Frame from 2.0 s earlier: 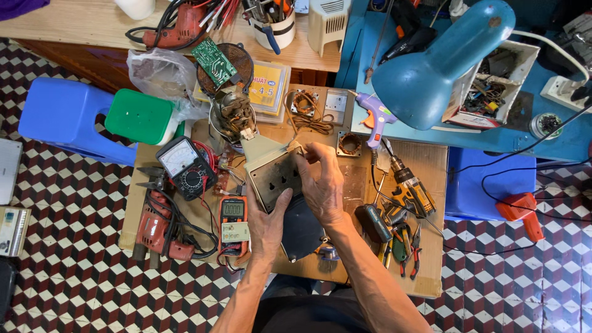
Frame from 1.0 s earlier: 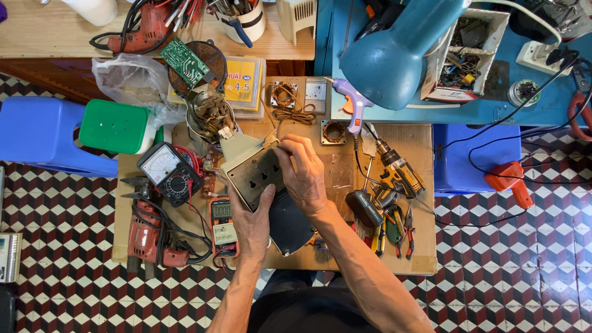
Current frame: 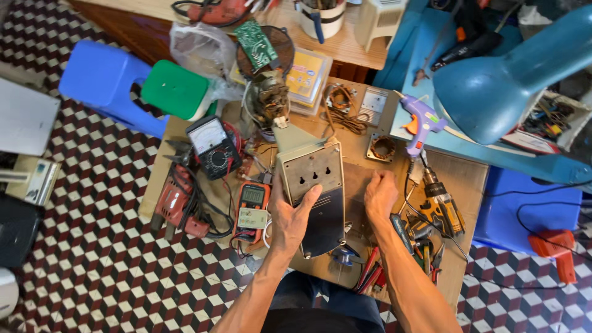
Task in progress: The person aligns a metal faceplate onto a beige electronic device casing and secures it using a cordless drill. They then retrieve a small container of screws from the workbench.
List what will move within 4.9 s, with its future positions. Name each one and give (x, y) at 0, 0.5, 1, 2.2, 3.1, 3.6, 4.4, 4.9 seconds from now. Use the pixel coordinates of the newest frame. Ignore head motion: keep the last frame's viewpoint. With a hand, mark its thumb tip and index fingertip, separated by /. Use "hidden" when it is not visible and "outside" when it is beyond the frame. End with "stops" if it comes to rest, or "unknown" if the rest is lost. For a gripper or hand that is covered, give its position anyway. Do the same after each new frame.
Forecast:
beige device casing with metal faceplate: (311, 174) (308, 168) (301, 156) (315, 164) (309, 166) (315, 159) stops
left hand: (318, 188)/(290, 161) (314, 186)/(277, 154) (313, 184)/(269, 151) (297, 181)/(286, 161) (307, 183)/(283, 152) (305, 179)/(291, 155) (325, 176)/(295, 149) (326, 176)/(298, 151)
right hand: (374, 172)/(375, 175) (311, 178)/(310, 170) (295, 164)/(296, 158) (283, 164)/(288, 154) (286, 167)/(291, 157) (288, 161)/(296, 154) (430, 226)/(425, 228) (416, 206)/(420, 211)

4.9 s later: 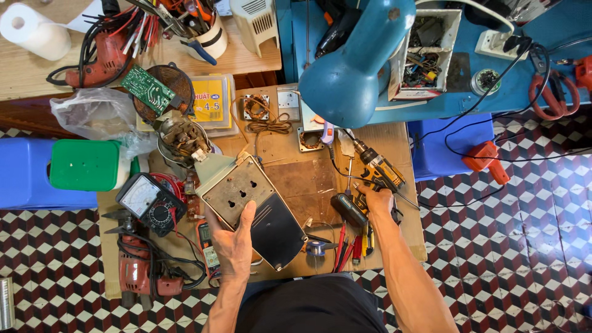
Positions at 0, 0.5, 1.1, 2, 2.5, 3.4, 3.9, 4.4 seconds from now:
yellow and black cordless drill: (377, 173) (376, 228) (454, 273) (367, 219) (363, 214) (357, 213) (359, 212) (369, 196)
left hand: (250, 207)/(220, 191) (247, 208)/(209, 191) (243, 216)/(207, 192) (243, 213)/(200, 193) (242, 212)/(199, 193) (241, 213)/(199, 192) (243, 212)/(203, 193) (251, 211)/(206, 192)
right hand: (361, 187)/(366, 189) (382, 224)/(374, 230) (427, 317)/(430, 283) (338, 254)/(339, 231) (331, 248)/(332, 226) (328, 244)/(328, 223) (328, 242)/(329, 221) (329, 232)/(331, 222)

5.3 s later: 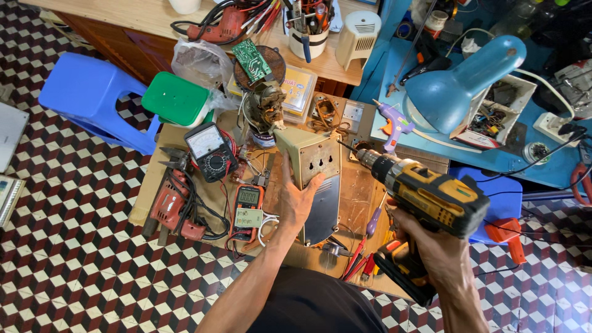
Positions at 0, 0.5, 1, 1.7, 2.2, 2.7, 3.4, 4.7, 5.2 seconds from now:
yellow and black cordless drill: (431, 198) (414, 208) (412, 202) (415, 195) (411, 215) (402, 211) (400, 210) (405, 214) (406, 215)
right hand: (394, 214)/(396, 201) (382, 224)/(381, 210) (380, 219)/(379, 205) (380, 211)/(384, 208) (392, 234)/(395, 203) (370, 226)/(375, 223) (370, 225)/(375, 224) (373, 230)/(378, 223) (374, 231)/(379, 226)

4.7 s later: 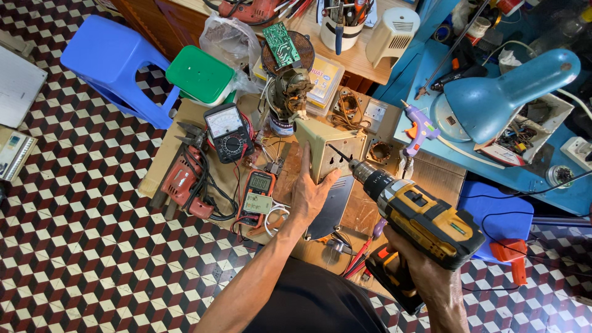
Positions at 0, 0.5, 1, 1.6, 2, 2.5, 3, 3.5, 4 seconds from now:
beige device casing with metal faceplate: (332, 157) (333, 158) (331, 156) (331, 157) (329, 156) (327, 159) (330, 168) (337, 173) (350, 170)
yellow and black cordless drill: (426, 222) (426, 222) (416, 223) (427, 214) (415, 217) (388, 236) (394, 279) (401, 238) (415, 261)
left hand: (337, 173)/(306, 143) (338, 172)/(307, 143) (337, 171)/(306, 142) (336, 171)/(306, 142) (335, 172)/(304, 142) (333, 176)/(302, 145) (331, 188)/(300, 158) (335, 191)/(308, 164) (324, 213)/(308, 196)
right hand: (391, 234)/(395, 227) (391, 235)/(395, 230) (385, 239)/(393, 224) (386, 225)/(391, 219) (379, 227)/(383, 226) (380, 248)/(392, 192) (393, 279)/(404, 233) (383, 238)/(385, 233) (394, 263)/(397, 255)

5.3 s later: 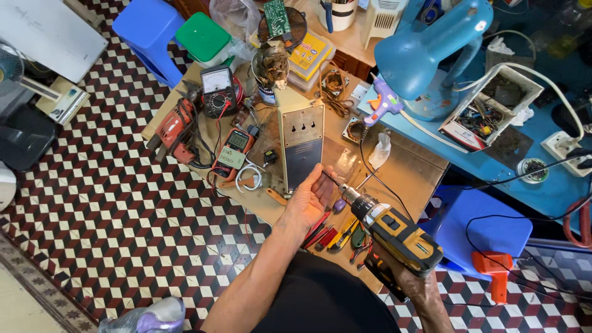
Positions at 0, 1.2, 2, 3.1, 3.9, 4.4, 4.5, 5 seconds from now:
beige device casing with metal faceplate: (301, 125) (301, 125) (294, 126) (290, 123) (284, 126) (276, 125) (276, 124) (271, 122)
yellow and black cordless drill: (401, 237) (324, 214) (318, 215) (314, 207) (321, 217) (346, 174) (340, 158) (335, 138)
left hand: (316, 168)/(322, 168) (285, 151)/(291, 151) (292, 154)/(284, 144) (290, 152)/(281, 148) (281, 153)/(277, 147) (270, 159)/(269, 149) (272, 161)/(270, 152) (268, 167)/(267, 159)
right hand: (380, 252)/(383, 237) (316, 224)/(327, 192) (311, 222)/(323, 189) (305, 217)/(317, 180) (321, 222)/(323, 181) (334, 189)/(340, 180) (328, 169)/(335, 162) (324, 146)/(334, 142)

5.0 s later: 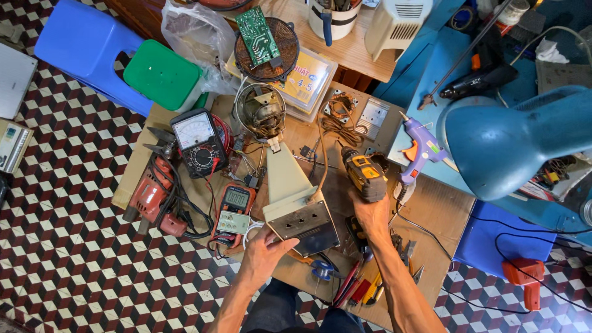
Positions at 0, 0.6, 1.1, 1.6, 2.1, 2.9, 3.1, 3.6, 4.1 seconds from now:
beige device casing with metal faceplate: (295, 205) (297, 210) (307, 220) stops
yellow and black cordless drill: (364, 178) (374, 196) (450, 309) outside outside outside outside (469, 324) (462, 332)
left hand: (294, 243)/(288, 224) (292, 245)/(283, 228) (361, 211)/(379, 209) (380, 225)/(392, 220) (377, 242)/(388, 233) (371, 249)/(380, 240) (371, 248)/(378, 243) (371, 249)/(379, 246) (384, 242)/(389, 233)
right hand: (352, 191)/(361, 180) (357, 209)/(367, 199) (421, 316)/(420, 305) outside outside outside outside outside/(437, 325) outside/(429, 321)

